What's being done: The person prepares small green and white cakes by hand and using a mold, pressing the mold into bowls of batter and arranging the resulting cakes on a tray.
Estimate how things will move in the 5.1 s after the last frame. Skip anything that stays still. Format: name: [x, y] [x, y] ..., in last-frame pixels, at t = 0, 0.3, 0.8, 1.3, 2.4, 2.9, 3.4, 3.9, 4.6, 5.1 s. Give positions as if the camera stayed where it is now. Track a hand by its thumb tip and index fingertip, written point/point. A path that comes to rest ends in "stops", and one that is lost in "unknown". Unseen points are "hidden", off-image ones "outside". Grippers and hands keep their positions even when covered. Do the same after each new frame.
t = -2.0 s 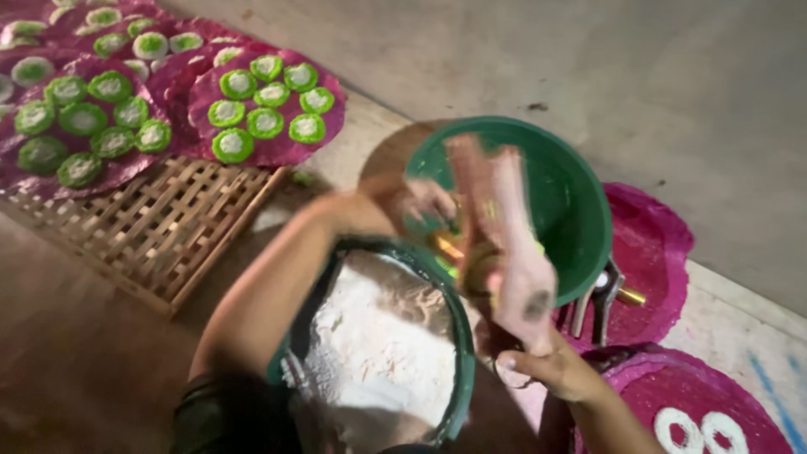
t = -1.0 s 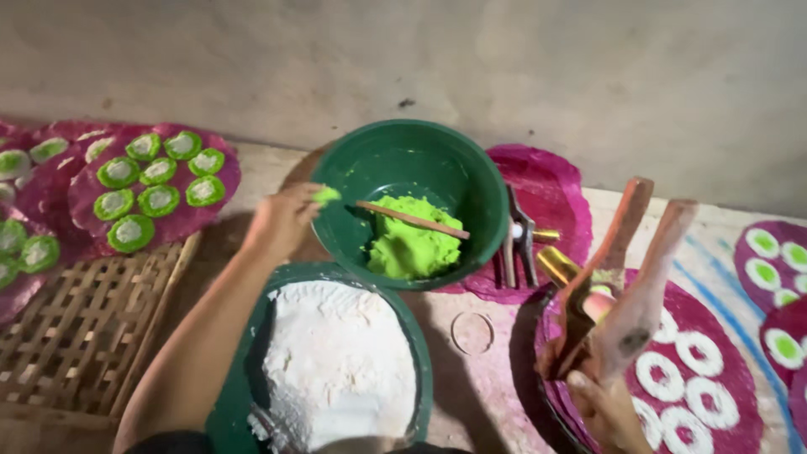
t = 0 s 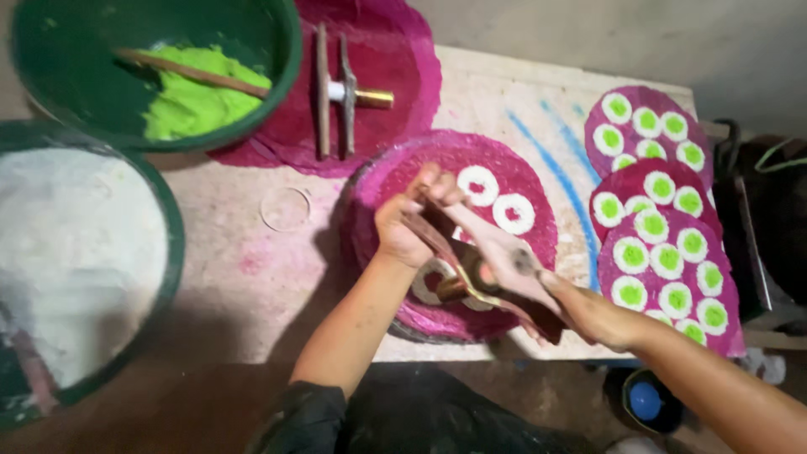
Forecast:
wooden dough press with brass nozzle (green dough): [494, 265] [469, 258] [461, 252] [447, 208] [460, 182] [463, 188] [487, 215] [494, 221] [526, 277] [561, 249]
left hand: [412, 204]/[423, 183] [380, 193]/[394, 197] [380, 176]/[398, 184] [363, 134]/[379, 136] [392, 107]/[406, 117] [394, 113]/[406, 120] [425, 141]/[436, 155] [430, 135]/[441, 150] [468, 194]/[472, 210] [517, 154]/[520, 171]
right hand: [550, 275]/[543, 317] [502, 274]/[503, 311] [500, 267]/[498, 300] [484, 227]/[479, 260] [492, 194]/[489, 217] [500, 205]/[490, 229] [522, 231]/[514, 240] [524, 245]/[516, 276] [551, 298]/[541, 310] [601, 278]/[587, 314]

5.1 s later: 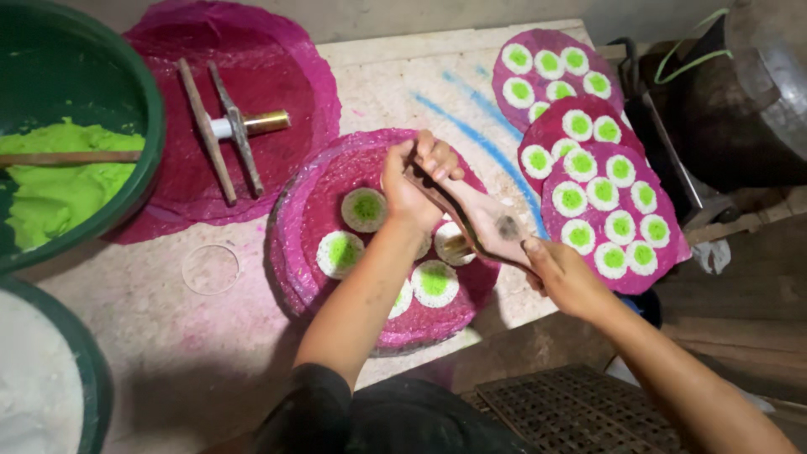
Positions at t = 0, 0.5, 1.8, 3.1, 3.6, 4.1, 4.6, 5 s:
wooden dough press with brass nozzle (green dough): [485, 224] [486, 216] [477, 168] [393, 242] [122, 322] outside outside outside
flat wooden stick spatula: [66, 158] [66, 158] [66, 158] [66, 158] [66, 158] [66, 158] [25, 170] [23, 186]
left hand: [409, 144]/[418, 160] [406, 150]/[415, 166] [403, 116]/[442, 121] [410, 288]/[419, 250] outside outside outside outside
right hand: [532, 240]/[532, 276] [515, 234]/[520, 242] [513, 184]/[513, 205] [460, 301]/[473, 260] outside outside [49, 177]/[39, 159] [39, 189]/[35, 191]

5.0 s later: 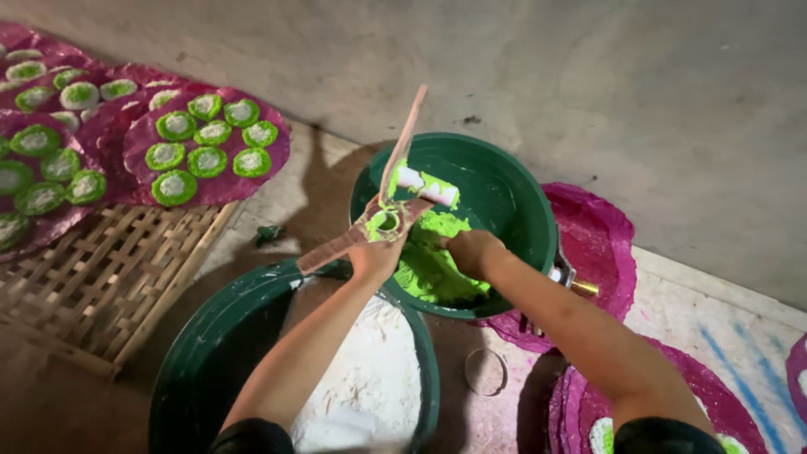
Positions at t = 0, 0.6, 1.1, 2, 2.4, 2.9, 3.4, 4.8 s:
wooden dough press with brass nozzle (green dough): [386, 214] [394, 215] [446, 250] [409, 210] [431, 186] [545, 283] outside [787, 423]
flat wooden stick spatula: [441, 241] [495, 300] [499, 278] [505, 236] [463, 266] [467, 257] [471, 249] [471, 249]
left hand: [412, 218]/[388, 194] [417, 220]/[398, 197] [475, 279]/[471, 237] [430, 229]/[420, 200] [439, 216]/[425, 178] [524, 329]/[540, 322] outside [732, 319]/[741, 341]
right hand: [461, 254]/[449, 250] [509, 304]/[497, 304] [498, 290]/[491, 280] [539, 268]/[539, 259] [474, 288]/[466, 271] [664, 282]/[626, 224] outside outside

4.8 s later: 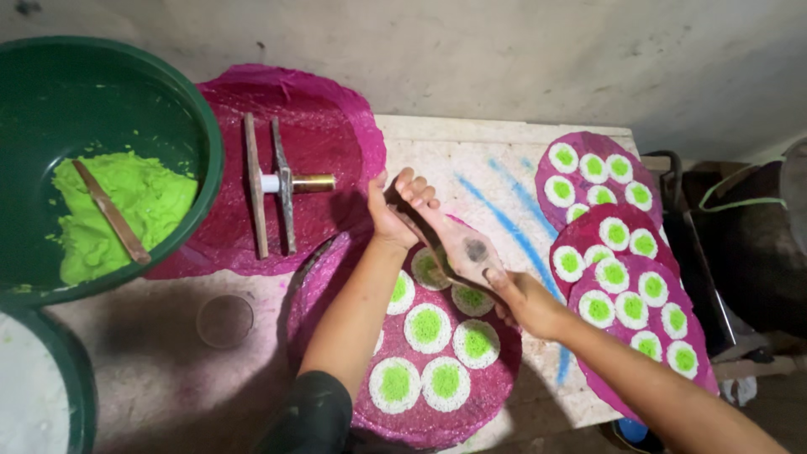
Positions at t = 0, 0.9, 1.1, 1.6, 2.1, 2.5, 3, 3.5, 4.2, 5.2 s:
wooden dough press with brass nozzle (green dough): [460, 248] [162, 434] [192, 395] [214, 371] [214, 371] [214, 371] [214, 371] [214, 371] [214, 371] [200, 406]
dark red round mat with eight cakes: [426, 328] [426, 328] [426, 328] [426, 328] [423, 319] [424, 324] [551, 230] [557, 198] [542, 190] [542, 190]
round tray stacked with pink mats: [406, 334] [406, 334] [406, 334] [406, 334] [406, 334] [406, 334] [406, 334] [406, 334] [414, 313] [404, 332]
left hand: [384, 174]/[398, 192] [260, 330]/[252, 319] [271, 311]/[265, 308] [306, 296]/[305, 278] [341, 295]/[334, 282] [350, 287]/[345, 279] [497, 194]/[492, 190] [511, 181]/[498, 167] [359, 387]/[356, 360] [195, 425]/[203, 408]
right hand: [492, 270]/[499, 306] [511, 317]/[523, 298] [514, 327]/[524, 311] [508, 314]/[520, 306] [502, 308]/[511, 303] [514, 316]/[515, 295] [662, 221]/[666, 198] [618, 201]/[631, 182] [496, 333]/[482, 314] [258, 260]/[305, 199]

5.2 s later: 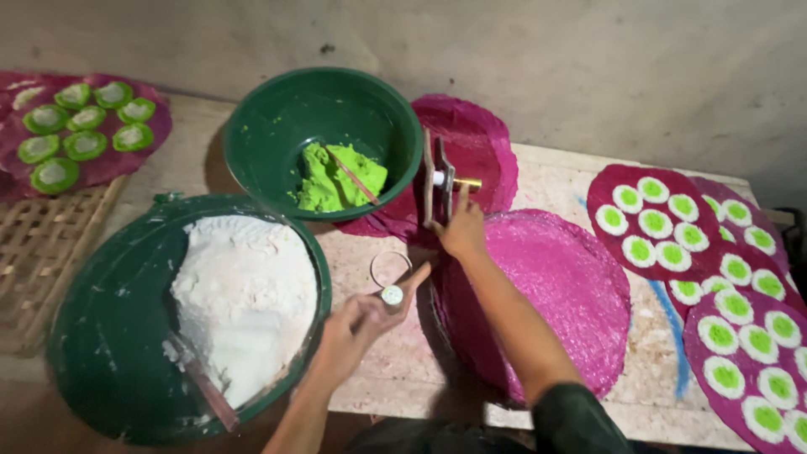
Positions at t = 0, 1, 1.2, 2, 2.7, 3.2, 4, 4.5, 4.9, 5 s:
wooden dough press with brass nozzle (green dough): [376, 315] [411, 297] [422, 291] [422, 291] [422, 291] [422, 291] [368, 264] stops
darker wooden dough press with brass nozzle (white dough): [440, 180] [699, 256] [632, 263] [645, 269] [622, 284] [630, 291] [592, 279] [579, 277] [535, 273] [527, 268]
thin white ring mold: [391, 269] [463, 247] [485, 286] [487, 284] [499, 281] [503, 282] [518, 259] stops
round tray stacked with pink mats: [532, 306] [532, 306] [532, 306] [534, 294] [554, 280] [554, 280] [554, 280] [547, 283] [541, 295] [541, 295]
left hand: [379, 321]/[384, 313] [444, 242]/[442, 230] [471, 274]/[464, 266] [467, 338]/[460, 322] [513, 316]/[515, 286] [514, 307]/[512, 298] [431, 216]/[431, 207] [462, 265]/[443, 233] [455, 196]/[489, 204] [452, 195]/[481, 206]
right hand: [426, 221]/[469, 181] [665, 335]/[653, 283] [635, 324]/[618, 289] [690, 311]/[637, 293] [670, 327]/[623, 313] [678, 333]/[633, 316] [648, 312]/[599, 307] [630, 301]/[589, 307] [581, 267]/[582, 307] [577, 255]/[582, 298]

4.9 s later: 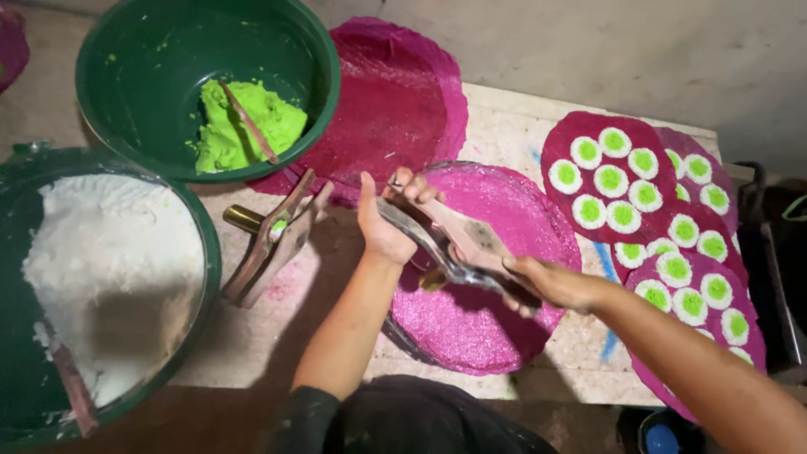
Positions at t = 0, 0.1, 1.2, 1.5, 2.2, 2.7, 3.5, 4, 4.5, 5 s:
darker wooden dough press with brass nozzle (white dough): [469, 250] [461, 243] [437, 231] [488, 253] [612, 299] [530, 430] [101, 338] outside outside outside
thin white ring mold: [428, 253] [428, 253] [428, 253] [428, 253] [464, 214] [442, 221] [442, 221] [442, 221] hidden hidden
flour-dusted brown spatula: [72, 385] [72, 385] [72, 385] [72, 385] [72, 385] [72, 385] [71, 403] [71, 415] [42, 337] [101, 323]
left hand: [357, 174]/[399, 185] [356, 171]/[392, 186] [358, 173]/[377, 190] [418, 216]/[423, 197] [474, 252]/[466, 175] outside/[533, 402] [92, 388]/[157, 343] outside outside outside
right hand: [505, 257]/[504, 298] [501, 244]/[506, 288] [472, 245]/[472, 252] [540, 261]/[535, 296] [620, 342]/[581, 340] [628, 442]/[633, 414] [241, 212]/[196, 214] [20, 439]/[26, 429] [37, 354]/[31, 342] [133, 318]/[87, 319]

